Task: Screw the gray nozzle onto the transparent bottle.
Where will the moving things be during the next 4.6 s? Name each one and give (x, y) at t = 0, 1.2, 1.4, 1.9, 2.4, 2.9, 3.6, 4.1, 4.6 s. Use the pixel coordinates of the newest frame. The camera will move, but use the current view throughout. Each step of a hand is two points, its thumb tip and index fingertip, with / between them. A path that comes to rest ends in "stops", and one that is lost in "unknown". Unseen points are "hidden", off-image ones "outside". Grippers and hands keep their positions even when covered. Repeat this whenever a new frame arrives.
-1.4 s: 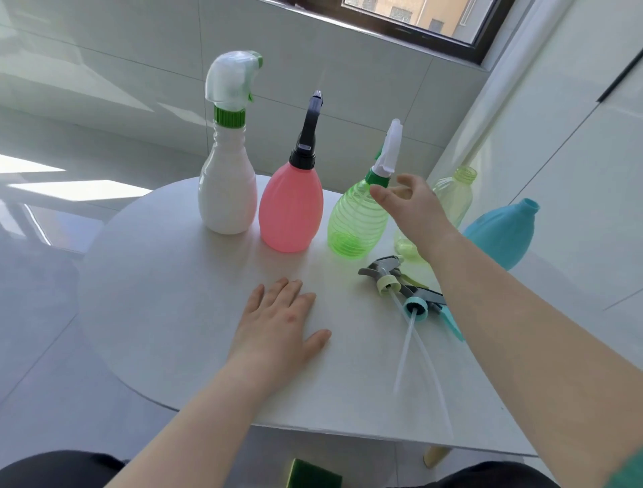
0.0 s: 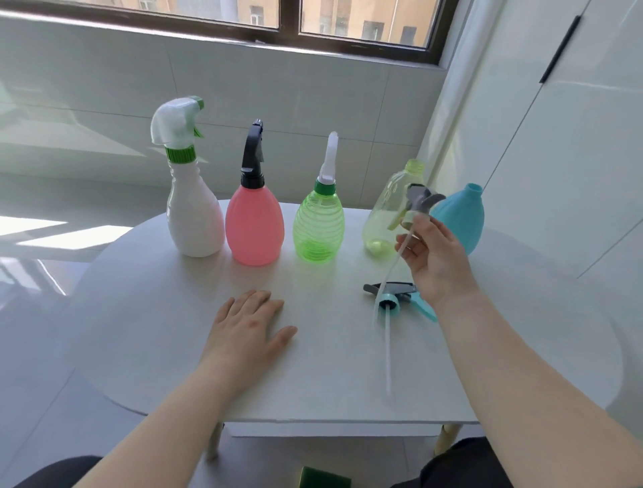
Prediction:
gray spray nozzle with pale green trigger: (419, 201) (517, 253) (519, 252) (539, 240) (500, 197) (488, 178) (323, 174) (310, 185) (303, 191)
transparent pale green bottle: (387, 213) (387, 213) (397, 209) (336, 275) (293, 298) (301, 294) (298, 284) stops
left hand: (292, 315)/(283, 284) (417, 213)/(371, 171) (417, 210)/(381, 178) (358, 285)/(343, 219) (317, 300)/(299, 251) (336, 303)/(303, 244) (324, 302)/(293, 242) (324, 302)/(289, 247) (315, 311)/(284, 252)
right hand: (411, 215)/(413, 214) (492, 265)/(489, 256) (492, 262)/(491, 254) (509, 242)/(509, 235) (482, 198)/(475, 191) (462, 189)/(460, 182) (325, 226)/(313, 211) (311, 240)/(308, 226) (284, 237)/(294, 211)

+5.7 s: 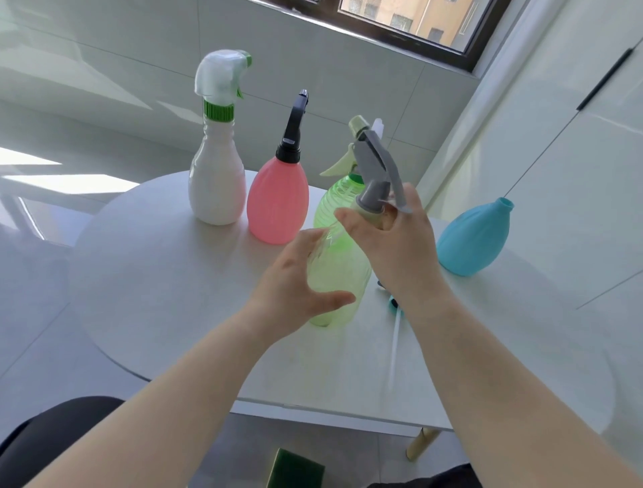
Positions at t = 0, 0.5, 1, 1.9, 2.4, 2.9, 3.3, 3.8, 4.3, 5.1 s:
gray spray nozzle with pale green trigger: (373, 166) (380, 165) (388, 169) (389, 178) (401, 181) (404, 183) (402, 180) (392, 174) (407, 182) (405, 182)
transparent pale green bottle: (339, 270) (339, 270) (342, 270) (347, 272) (357, 273) (356, 276) (355, 273) (353, 272) (358, 274) (359, 274)
left hand: (352, 297)/(327, 227) (353, 299)/(328, 229) (353, 297)/(330, 228) (351, 306)/(343, 231) (359, 306)/(347, 234) (362, 308)/(349, 240) (363, 309)/(346, 240) (362, 307)/(343, 238) (362, 310)/(347, 241) (363, 310)/(354, 247)
right hand: (336, 205)/(369, 199) (337, 215)/(351, 207) (365, 213)/(367, 202) (350, 217)/(371, 211) (357, 221)/(394, 219) (366, 223)/(386, 211) (363, 215)/(366, 191) (345, 212)/(366, 199) (369, 225)/(392, 209) (375, 224)/(381, 199)

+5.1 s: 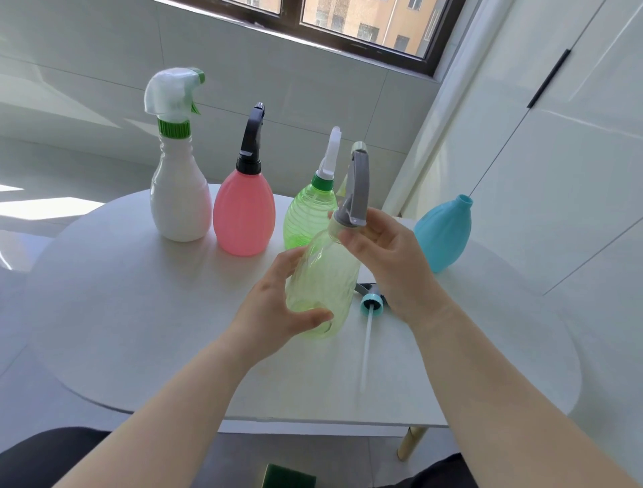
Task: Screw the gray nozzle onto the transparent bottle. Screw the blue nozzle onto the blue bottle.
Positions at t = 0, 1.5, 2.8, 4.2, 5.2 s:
gray spray nozzle with pale green trigger: (356, 187) (368, 190) (397, 148) stops
transparent pale green bottle: (323, 280) (319, 285) (365, 224) (376, 213) (376, 213)
blue and gray spray nozzle: (372, 297) (372, 297) (372, 297) (467, 263) (567, 273)
left hand: (331, 315)/(316, 253) (329, 332)/(298, 258) (311, 311)/(304, 279) (310, 314)/(305, 285) (467, 254)/(425, 193)
right hand: (331, 230)/(335, 205) (324, 223)/(326, 238) (365, 177)/(379, 173) (448, 278)/(441, 277) (506, 292)/(516, 288)

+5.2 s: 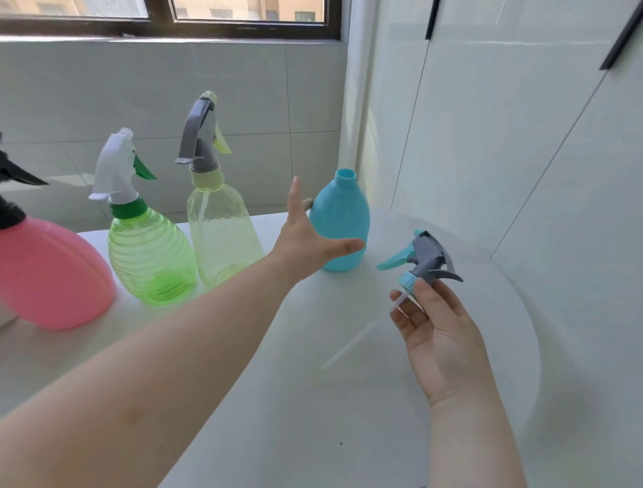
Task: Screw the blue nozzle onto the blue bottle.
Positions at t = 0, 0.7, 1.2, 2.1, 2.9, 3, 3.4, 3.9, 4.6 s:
blue and gray spray nozzle: (426, 257) (396, 254) (407, 247) (123, 194) outside outside (2, 301) (10, 299) (35, 301)
blue bottle: (340, 219) (332, 230) (167, 338) (126, 382) (61, 419) (71, 415) (89, 407) (85, 407) (69, 411)
left hand: (360, 241)/(295, 176) (351, 243)/(313, 186) (201, 367)/(153, 271) (143, 429)/(112, 307) (101, 441)/(17, 351) (101, 441)/(35, 340) (117, 434)/(55, 336) (119, 433)/(53, 335) (107, 437)/(26, 349)
right hand: (409, 280)/(414, 275) (382, 278)/(385, 266) (402, 295)/(390, 269) (143, 268)/(104, 243) outside outside/(4, 344) outside outside (29, 359)/(6, 335)

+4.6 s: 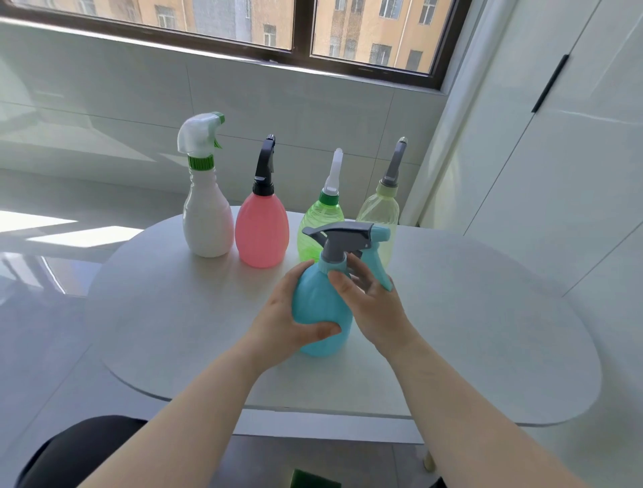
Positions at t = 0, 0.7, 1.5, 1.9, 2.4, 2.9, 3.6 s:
blue and gray spray nozzle: (346, 240) (326, 236) (338, 230) (345, 227) (344, 223) (352, 228) (428, 200)
blue bottle: (323, 306) (323, 306) (321, 307) (327, 306) (326, 305) (331, 304) (396, 279)
left hand: (336, 327)/(320, 265) (332, 329)/(319, 272) (334, 330)/(316, 273) (331, 341)/(321, 275) (330, 339)/(317, 280) (342, 335)/(326, 277) (323, 314)/(311, 281)
right hand: (326, 270)/(329, 253) (313, 267)/(332, 244) (310, 262)/(324, 256) (307, 261)/(316, 266) (306, 249)/(316, 253) (317, 262)/(325, 268) (391, 221)/(400, 221)

